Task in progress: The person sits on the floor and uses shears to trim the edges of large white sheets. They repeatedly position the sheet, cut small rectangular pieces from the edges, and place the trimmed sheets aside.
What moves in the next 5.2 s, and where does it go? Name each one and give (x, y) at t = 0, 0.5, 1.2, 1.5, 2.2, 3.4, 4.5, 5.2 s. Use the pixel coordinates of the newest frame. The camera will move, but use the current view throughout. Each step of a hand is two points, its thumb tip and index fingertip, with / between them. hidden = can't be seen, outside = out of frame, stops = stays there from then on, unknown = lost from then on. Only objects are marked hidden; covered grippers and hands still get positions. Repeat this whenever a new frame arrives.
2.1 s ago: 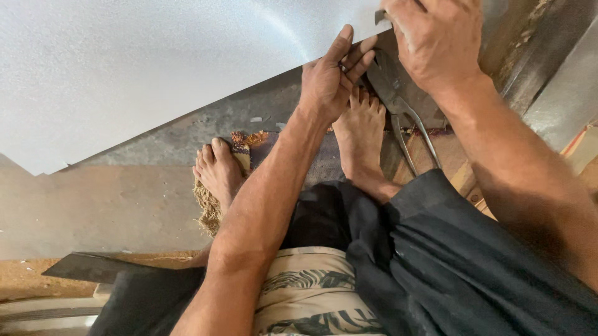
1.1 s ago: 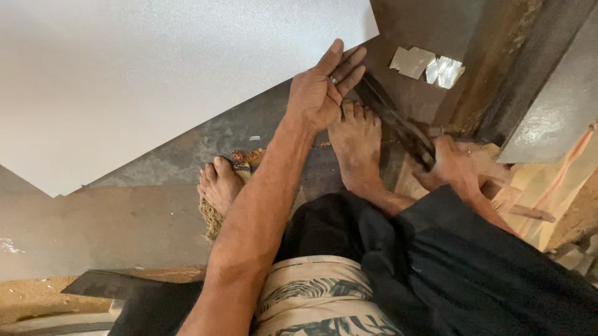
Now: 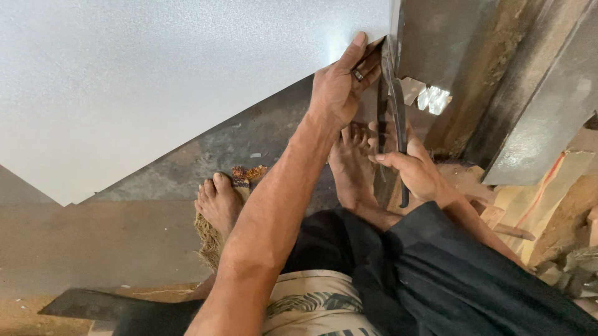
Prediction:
large white metal sheet: (163, 75) (161, 76) (164, 74) (164, 76) (242, 107) (266, 110) (157, 87) outside
long metal shears: (393, 107) (396, 106) (395, 106) (394, 106) (384, 104) (349, 110) (377, 132) (386, 131)
left hand: (358, 43)/(369, 45) (361, 44)/(373, 40) (360, 43)/(371, 43) (356, 47)/(367, 43) (267, 123)/(269, 128) (270, 129)/(272, 126) (337, 91)/(318, 84) (317, 81)/(305, 77)
right hand: (385, 156)/(388, 116) (391, 153)/(391, 109) (388, 153)/(389, 108) (390, 152)/(388, 113) (453, 128)/(426, 115) (411, 123)/(380, 97) (400, 183)/(395, 162) (342, 72)/(333, 61)

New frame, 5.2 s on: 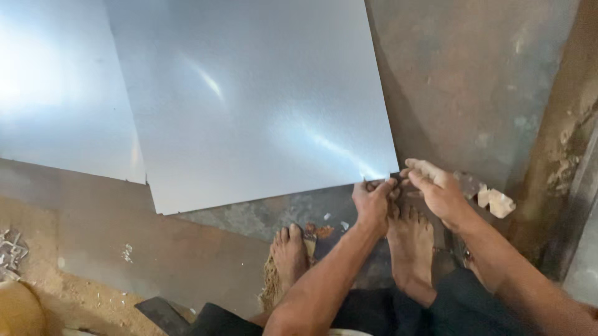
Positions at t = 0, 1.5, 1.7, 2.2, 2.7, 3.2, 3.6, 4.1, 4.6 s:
large white metal sheet: (257, 98) (241, 100) (219, 107) (222, 133) (217, 129) (251, 152) (232, 138) stops
frayed purple and tan mat: (332, 261) (332, 261) (332, 261) (332, 261) (332, 261) (332, 261) (332, 261) (345, 262) (348, 256)
left hand: (392, 180)/(382, 175) (283, 200)/(292, 202) (172, 253)/(176, 256) (267, 247)/(263, 235) (314, 246)/(310, 238) (136, 239)/(126, 229) (261, 238)/(258, 228) (259, 233)/(257, 227) (275, 263)/(278, 259)
right hand: (415, 176)/(408, 167) (361, 185)/(357, 192) (389, 187)/(389, 191) (438, 92)/(445, 82) (425, 71)/(430, 71) (433, 140)/(436, 140) (407, 183)/(411, 182) (398, 210)/(399, 213) (399, 209)/(400, 211)

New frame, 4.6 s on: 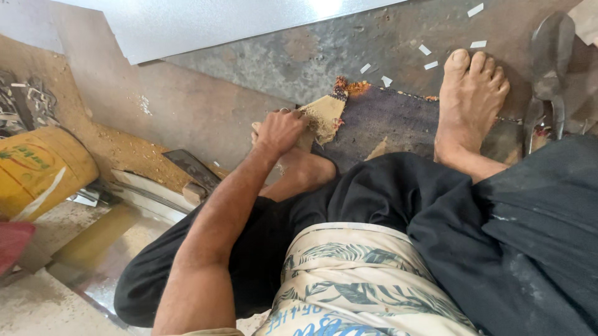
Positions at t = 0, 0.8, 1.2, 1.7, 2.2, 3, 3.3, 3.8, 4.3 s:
small notched metal template: (589, 21) (589, 21) (589, 21) (589, 21) outside outside outside outside outside
frayed purple and tan mat: (383, 123) (379, 124) (370, 126) stops
left hand: (297, 128)/(301, 125) (299, 123)/(300, 118) (178, 109)/(180, 107) (243, 58)/(241, 57) outside outside (455, 4)/(455, 0) (436, 2)/outside (443, 1)/outside
right hand: (466, 67)/(467, 70) outside outside outside outside outside outside (502, 0)/outside outside

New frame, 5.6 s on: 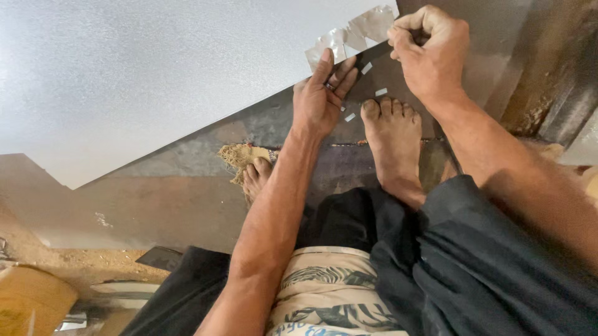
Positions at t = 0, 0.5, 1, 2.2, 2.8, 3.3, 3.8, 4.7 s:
large white metal sheet: (154, 65) (154, 3) outside (166, 69) (162, 58) (163, 56) (163, 58) (162, 72)
long metal shears: hidden hidden hidden (418, 82) (414, 75) (421, 76) (422, 75) (399, 78)
small notched metal template: (350, 39) (342, 39) (346, 6) (354, 17) stops
left hand: (324, 57)/(335, 59) (332, 39)/(345, 41) outside/(359, 3) (345, 28)/(359, 22) (346, 26)/(357, 22) (339, 29)/(353, 27) (341, 29)/(354, 25) (349, 23)/(362, 27)
right hand: (399, 36)/(399, 37) (349, 97)/(355, 92) (354, 94)/(362, 90) (421, 124)/(414, 127) (420, 125)/(414, 119) (439, 133)/(427, 99) (436, 131)/(425, 100) (411, 142)/(399, 120)

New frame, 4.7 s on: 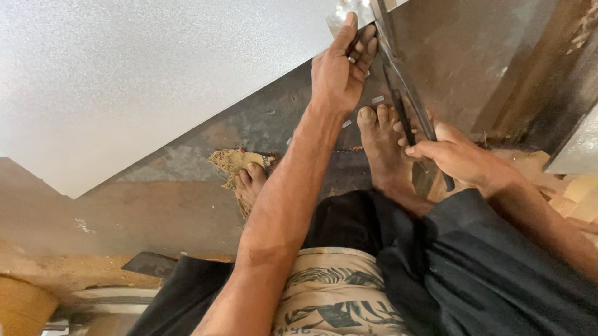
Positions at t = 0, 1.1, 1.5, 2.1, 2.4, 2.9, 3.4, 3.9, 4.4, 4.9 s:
large white metal sheet: (145, 70) (142, 66) (142, 66) (154, 64) (160, 67) (189, 92) (134, 89) stops
long metal shears: (399, 82) (398, 75) (399, 76) (403, 76) (407, 78) (406, 87) (448, 42) (441, 51) (401, 127) (447, 122)
small notched metal template: (353, 12) (331, 4) (337, 4) (342, 6) (324, 11) (316, 55) stops
small rectangular metal offcut: hidden hidden hidden hidden hidden hidden (370, 75) (370, 79) (353, 89) hidden
left hand: (349, 22)/(361, 27) (335, 12)/(351, 21) (343, 15)/(357, 23) (331, 30)/(351, 26) (322, 32)/(347, 30) (320, 83)/(343, 89) (366, 90)/(379, 88) (367, 80)/(384, 83) (354, 88)/(362, 102) (226, 149)/(221, 142)
right hand: (410, 148)/(397, 125) (407, 138)/(394, 111) (406, 136)/(398, 101) (414, 143)/(403, 97) (416, 142)/(408, 100) (456, 130)/(460, 139) (524, 47)/(530, 17) (533, 40)/(527, 31) (446, 183)/(463, 188) (584, 175)/(593, 172)

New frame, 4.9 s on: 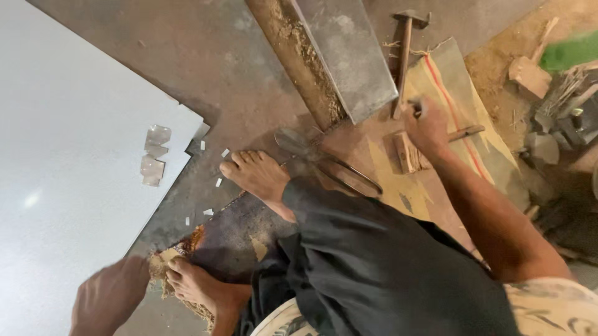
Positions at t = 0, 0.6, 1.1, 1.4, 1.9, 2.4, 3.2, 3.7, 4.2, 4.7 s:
large white metal sheet: (75, 159) (75, 159) (75, 159) (75, 159) (75, 159) (75, 159) (19, 149) outside outside outside
small notched metal template: (155, 155) (155, 155) (152, 139) (152, 140) (155, 138) (200, 204) (179, 210) (179, 210) (179, 210) hidden
wooden-handled hammer: (406, 56) (312, 95) (208, 139) (201, 142) (184, 120) (232, 115) (231, 138) (231, 156) (231, 156) hidden
left hand: (142, 266)/(136, 263) (130, 228)/(125, 220) (177, 161)/(172, 138) (174, 167)/(174, 141) (172, 161)/(171, 139) (137, 227)/(140, 222) (137, 240)/(102, 249) (59, 274)/(29, 282) (79, 137)/(32, 122) (157, 153)/(160, 148)
right hand: (405, 112)/(410, 107) (367, 97)/(367, 81) (248, 141)/(233, 127) (246, 146)/(228, 132) (229, 123)/(211, 108) (259, 122)/(253, 109) (123, 101)/(130, 105) unknown

